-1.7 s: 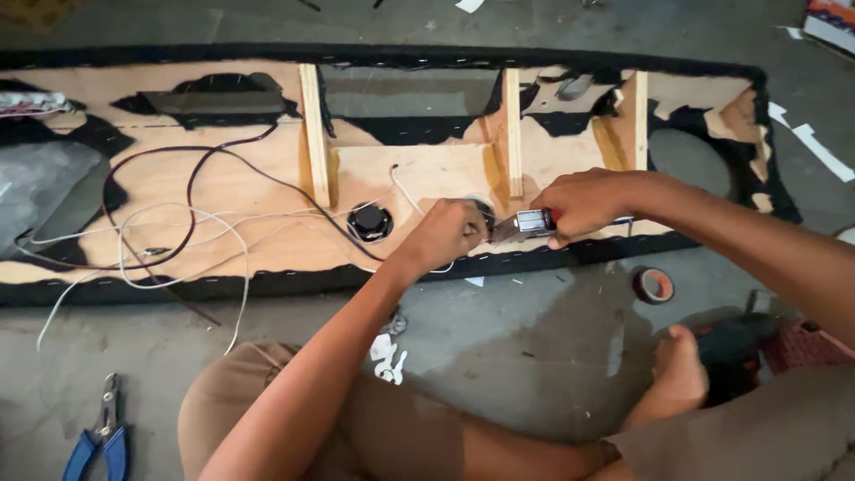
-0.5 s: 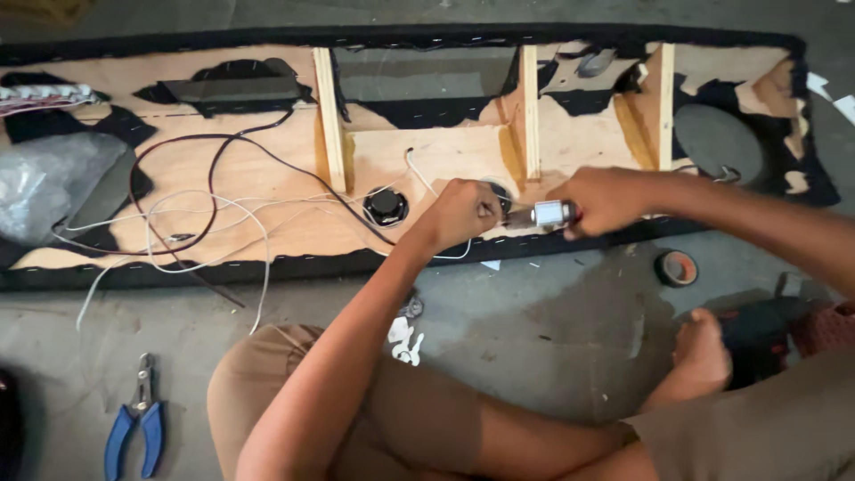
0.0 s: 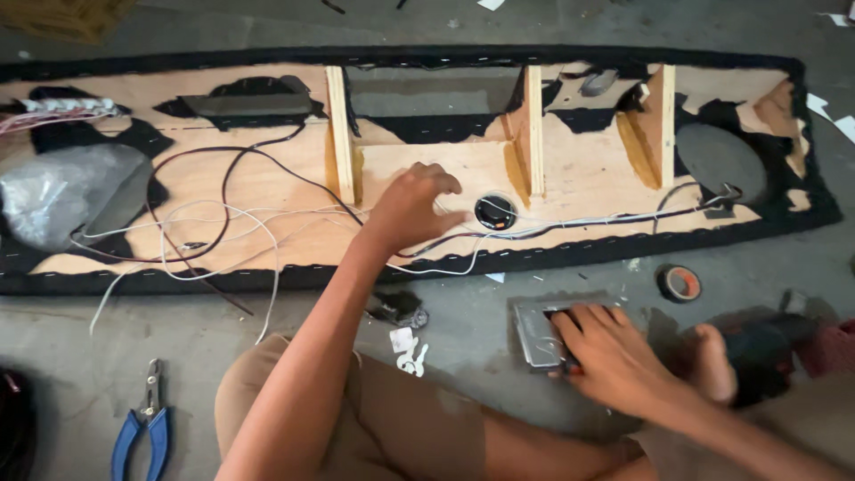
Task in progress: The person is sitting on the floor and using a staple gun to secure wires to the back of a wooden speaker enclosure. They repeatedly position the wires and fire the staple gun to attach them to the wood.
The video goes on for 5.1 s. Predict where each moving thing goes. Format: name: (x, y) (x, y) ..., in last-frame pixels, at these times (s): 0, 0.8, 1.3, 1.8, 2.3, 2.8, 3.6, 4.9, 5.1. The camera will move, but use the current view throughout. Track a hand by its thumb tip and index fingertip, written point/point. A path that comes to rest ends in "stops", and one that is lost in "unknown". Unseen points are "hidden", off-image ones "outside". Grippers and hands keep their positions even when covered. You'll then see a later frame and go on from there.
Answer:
silver staple gun with red handle: (554, 334) (544, 323) (495, 233) (487, 230) (489, 236) (486, 241) (486, 231) (554, 343) (563, 348)
long black and red wire: (361, 223) (356, 237) (354, 231) (364, 229) (361, 232) (363, 230) (364, 226) (419, 207) (419, 207)
long thin white wire: (427, 271) (454, 243) (452, 245) (455, 241) (453, 245) (454, 245) (456, 242) (457, 233) (415, 237)
left hand: (465, 218)/(456, 197) (440, 232)/(445, 236) (442, 235)/(441, 234) (444, 231)/(451, 232) (443, 236)/(453, 237) (444, 232)/(452, 236) (444, 234)/(453, 236) (446, 221)/(447, 221) (403, 178)/(403, 171)
right hand: (566, 377)/(553, 323) (548, 349)/(552, 315) (512, 261)/(531, 236) (503, 256)/(516, 232) (519, 256)/(526, 249) (508, 265)/(523, 263) (505, 256)/(515, 251) (544, 400)/(544, 332) (544, 391)/(549, 339)

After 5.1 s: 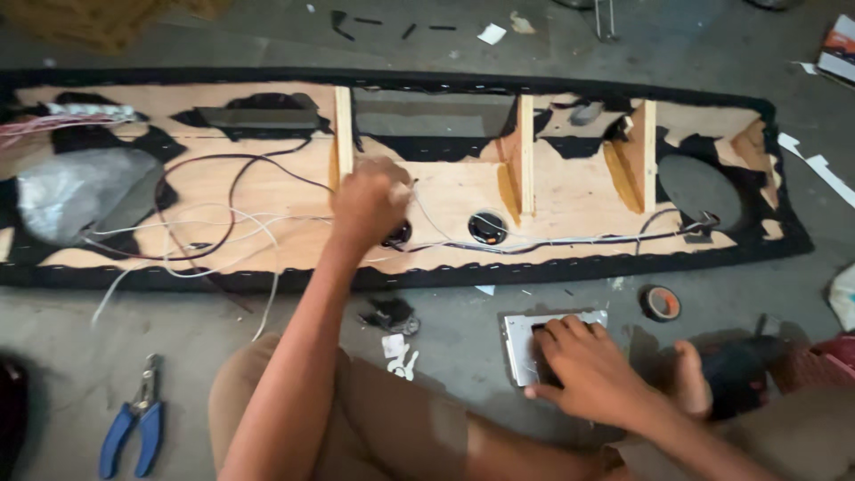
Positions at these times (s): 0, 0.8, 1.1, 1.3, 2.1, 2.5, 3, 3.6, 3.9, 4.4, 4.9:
silver staple gun with red handle: (545, 347) (574, 375) (574, 375) (574, 375) (529, 353) (497, 312) (531, 232) (524, 231) (525, 231) (525, 226) (511, 196)
long wooden speaker enclosure with black trim: (415, 180) (434, 195) (452, 185) (472, 179) stops
left hand: (403, 193)/(402, 186) (253, 252)/(192, 267) (277, 248)/(212, 262) (301, 247)/(247, 249) (481, 226)/(491, 206) (468, 230)/(478, 205) (465, 229)/(476, 205) (465, 231)/(476, 206) (467, 230)/(477, 206) (430, 200)/(425, 192) (426, 211)/(431, 206)
right hand: (533, 393)/(539, 344) (584, 293)/(582, 269) (606, 268)/(603, 254) (621, 256)/(619, 240) (542, 395)/(513, 328) (532, 344)/(533, 322) (542, 231)/(542, 238) (535, 232)/(538, 246) (532, 238)/(540, 244) (530, 235)/(540, 242) (543, 212)/(550, 196)

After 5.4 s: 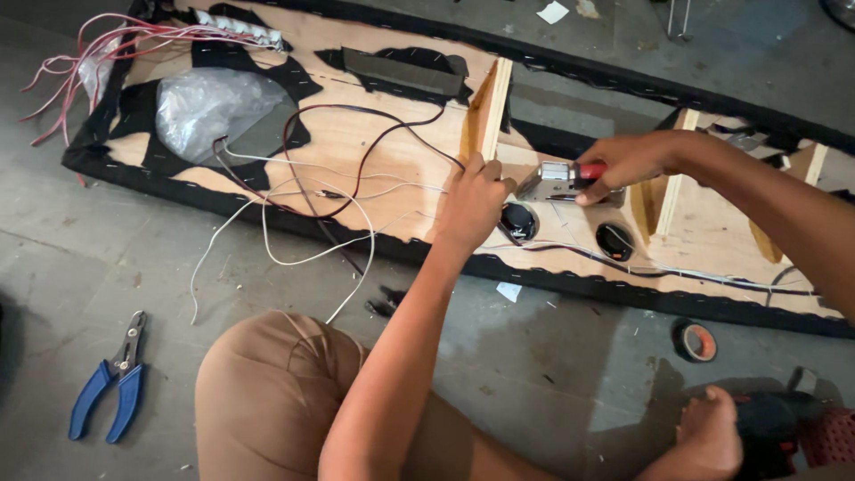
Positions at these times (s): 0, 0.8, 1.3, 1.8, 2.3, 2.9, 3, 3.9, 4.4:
silver staple gun with red handle: (564, 182) (571, 181) (558, 181) (589, 197) (555, 186) (520, 185) (519, 184) (581, 373) (587, 390)
long black and red wire: (502, 230) (502, 230) (502, 230) (495, 205) (486, 227) (460, 225) (458, 226) (496, 231) (536, 237)
left hand: (497, 193)/(508, 187) (498, 201)/(509, 190) (497, 201)/(510, 187) (472, 158)/(464, 149) (467, 204)/(462, 187) (474, 208)/(467, 184) (475, 212)/(468, 185) (468, 207)/(465, 199) (487, 215)/(473, 211)
right hand: (579, 205)/(596, 195) (577, 202)/(593, 196) (572, 207)/(591, 206) (609, 225)/(626, 218) (587, 202)/(578, 197) (551, 198)/(547, 192) (549, 197)/(547, 189) (606, 415)/(594, 363) (580, 315)/(581, 300)

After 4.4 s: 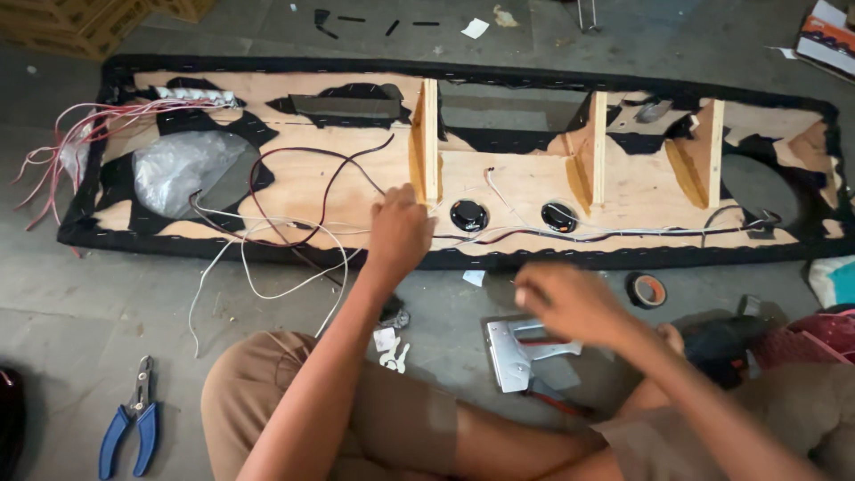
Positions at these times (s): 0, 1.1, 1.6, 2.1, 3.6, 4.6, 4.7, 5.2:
silver staple gun with red handle: (529, 361) (529, 361) (529, 361) (529, 361) (527, 346) (517, 232) stops
long black and red wire: (437, 235) (451, 243) (454, 239) (474, 241) (421, 222) (417, 226) (418, 227) (424, 223)
long thin white wire: (448, 246) (468, 245) (465, 248) (485, 235) (477, 237) (461, 246) stops
left hand: (434, 226)/(421, 224) (447, 233)/(440, 231) (444, 226)/(450, 219) (474, 243)/(469, 227) (463, 241)/(464, 244) (470, 243)/(474, 244) stops
right hand: (521, 299)/(523, 286) (499, 231)/(481, 228) (491, 212)/(498, 215) (519, 206)/(520, 195) (549, 401)/(532, 332) (550, 251)/(547, 237) (551, 250)/(545, 235) (541, 249)/(542, 238)

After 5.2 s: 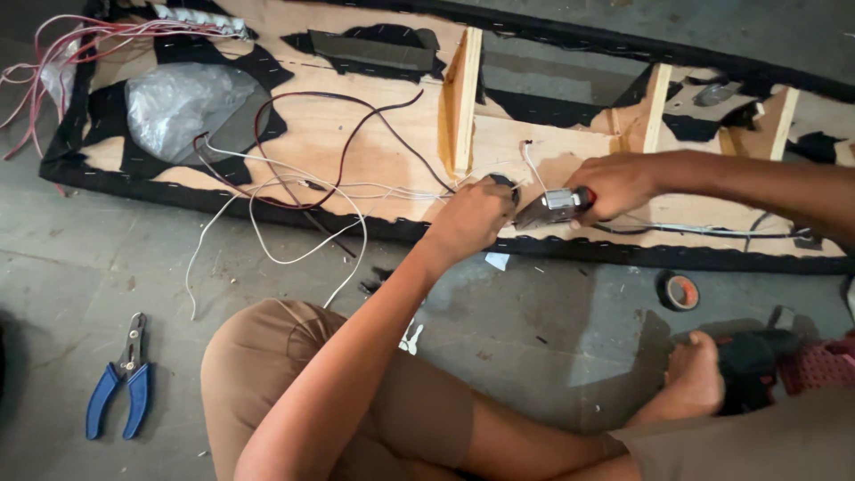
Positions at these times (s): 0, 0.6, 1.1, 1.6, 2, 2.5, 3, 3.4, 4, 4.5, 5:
silver staple gun with red handle: (556, 207) (558, 211) (564, 207) (539, 202) (533, 207) (519, 214) (540, 238) (547, 337) (551, 337) (553, 336) (558, 337)
long black and red wire: (452, 191) (449, 192) (479, 209) (466, 202) (467, 205) (463, 207) (474, 210) (455, 203) (443, 194) (453, 182) (444, 178)
long thin white wire: (494, 219) (495, 221) (483, 212) (475, 212) (478, 215) (473, 221) (476, 215) (462, 209) (458, 200) (469, 207) (469, 207)
left hand: (504, 216)/(506, 217) (501, 218)/(506, 217) (461, 201)/(470, 204) (473, 206)/(474, 210) (470, 207)/(474, 212) (471, 207)/(473, 210) (463, 200)/(470, 205) (447, 186)/(447, 185) (432, 190)/(436, 184) (444, 180)/(439, 164) (288, 96)/(252, 81)
right hand: (579, 229)/(578, 216) (585, 230)/(588, 219) (600, 231)/(597, 224) (565, 225)/(566, 216) (546, 225)/(569, 226) (529, 240)/(560, 237) (561, 277)/(576, 260) (579, 383)/(553, 323) (572, 385)/(550, 323) stops

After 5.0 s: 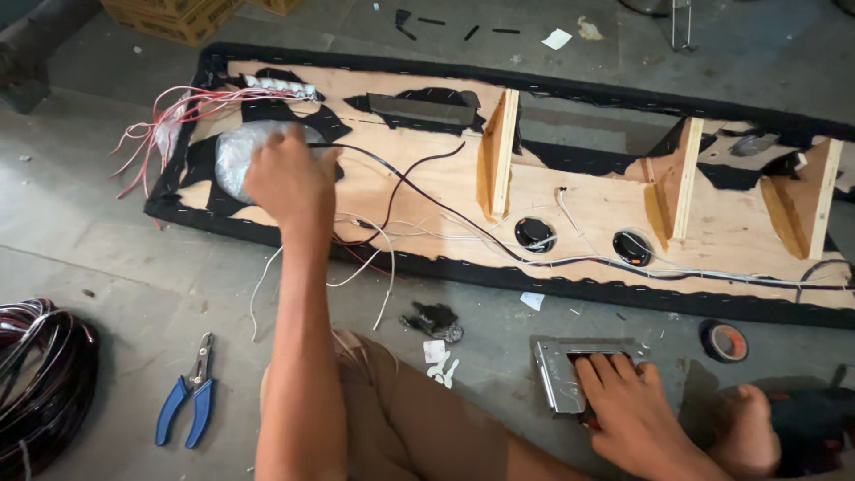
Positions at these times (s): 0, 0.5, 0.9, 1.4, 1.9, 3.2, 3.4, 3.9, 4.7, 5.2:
silver staple gun with red handle: (577, 374) (578, 383) (577, 377) (583, 380) (583, 377) (540, 238) (533, 238) stops
long black and red wire: (468, 222) (457, 227) (459, 237) (488, 244) (477, 236) (482, 244) (477, 243) (473, 242) (476, 246) (477, 250)
left hand: (332, 156)/(304, 145) (225, 68)/(195, 77) (266, 112)/(150, 72) (481, 239)/(477, 232) (458, 233)/(473, 219) (474, 235)/(475, 233) (474, 234)/(478, 234) (464, 230)/(475, 234) (468, 236)/(478, 235) (466, 239)/(475, 239)
right hand: (598, 427)/(577, 360) (599, 438)/(581, 367) (601, 432)/(581, 365) (605, 432)/(583, 369) (606, 427)/(583, 366) (529, 253)/(545, 255) (529, 249)/(554, 249) (518, 248)/(544, 258) (520, 240)/(533, 255) (519, 240)/(531, 258)

